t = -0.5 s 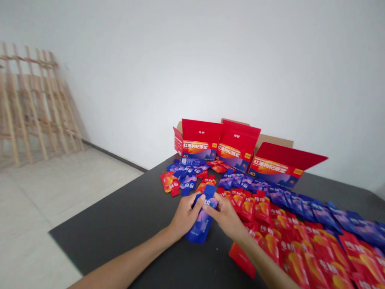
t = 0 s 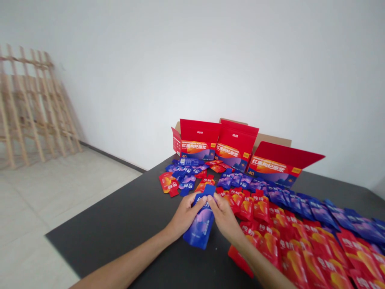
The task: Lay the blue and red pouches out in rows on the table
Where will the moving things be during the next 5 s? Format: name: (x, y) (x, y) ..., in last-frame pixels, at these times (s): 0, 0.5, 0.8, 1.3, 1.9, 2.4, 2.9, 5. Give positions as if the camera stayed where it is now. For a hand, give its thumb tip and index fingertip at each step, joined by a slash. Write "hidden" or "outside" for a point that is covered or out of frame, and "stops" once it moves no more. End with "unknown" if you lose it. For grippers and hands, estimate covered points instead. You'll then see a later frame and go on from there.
blue pouch: (202, 218) (200, 215) (199, 210) (198, 209) (199, 215) (200, 212) (203, 215) hidden

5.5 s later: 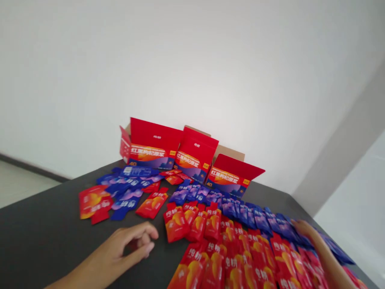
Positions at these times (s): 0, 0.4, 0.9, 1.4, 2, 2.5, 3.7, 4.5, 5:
blue pouch: hidden hidden hidden (142, 185) (118, 224) (127, 230) (241, 192) (257, 219) hidden
left hand: (152, 243)/(155, 240) (141, 221)/(146, 215) (125, 213)/(134, 202) (120, 204)/(127, 196) (131, 214)/(145, 197) (130, 212)/(128, 231) (151, 238)/(153, 231) (148, 239)/(155, 227) (143, 229)/(151, 220)
right hand: (284, 208)/(289, 218) (196, 199)/(194, 196) (139, 193)/(144, 179) (154, 185)/(152, 187) (130, 204)/(133, 205) (142, 205)/(141, 217) (243, 181)/(243, 185) (254, 211)/(258, 214) (224, 194)/(224, 196)

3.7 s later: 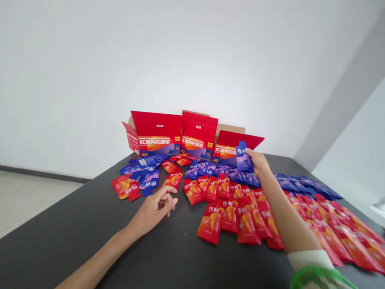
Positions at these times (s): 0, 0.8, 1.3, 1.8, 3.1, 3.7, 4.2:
blue pouch: (244, 159) (260, 180) hidden hidden hidden hidden hidden
blue pouch: (150, 161) (150, 161) (150, 161) (150, 161) (166, 188) (165, 208) (162, 204)
left hand: (178, 199)/(178, 195) (175, 201)/(178, 194) (170, 196)/(174, 190) (151, 185)/(155, 177) (160, 189)/(165, 190) (164, 189)/(165, 202) (158, 186)/(155, 201)
right hand: (244, 149)/(244, 154) (258, 174)/(261, 176) (230, 164)/(230, 166) (166, 169)/(166, 159) (159, 176)/(169, 175) (167, 190)/(172, 200) (153, 221)/(161, 226)

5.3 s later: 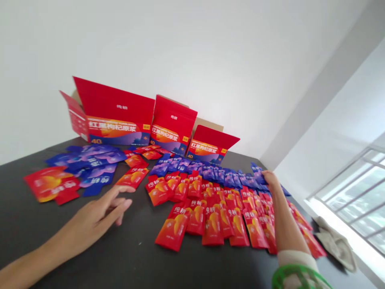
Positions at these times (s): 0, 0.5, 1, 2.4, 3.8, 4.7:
blue pouch: hidden hidden hidden (86, 176) (109, 227) (120, 201)

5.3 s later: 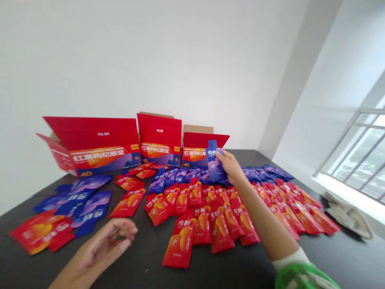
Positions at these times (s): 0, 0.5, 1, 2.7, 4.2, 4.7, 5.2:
blue pouch: (215, 163) (243, 172) (233, 175) hidden hidden hidden hidden
blue pouch: (92, 212) (92, 212) (92, 212) (106, 221) (113, 246) (108, 245) (117, 216)
right hand: (215, 151)/(214, 158) (241, 165)/(245, 165) (232, 173)/(236, 170) (93, 222)/(104, 222) (104, 230)/(113, 232) (92, 257)/(109, 261) (110, 228)/(124, 243)

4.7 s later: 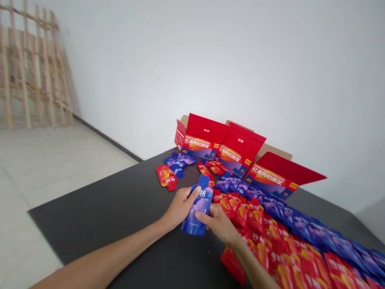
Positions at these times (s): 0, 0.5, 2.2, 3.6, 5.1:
blue pouch: (199, 208) (206, 192) (367, 252) hidden hidden
blue pouch: (186, 159) (186, 159) (186, 159) (185, 160) (189, 191)
left hand: (202, 189)/(196, 203) (200, 187)/(202, 199) (211, 210)/(213, 203) (170, 172)/(174, 167) (190, 173)/(192, 183)
right hand: (199, 211)/(200, 220) (208, 199)/(208, 215) (350, 232)/(349, 238) (181, 168)/(180, 168) (190, 181)/(188, 174)

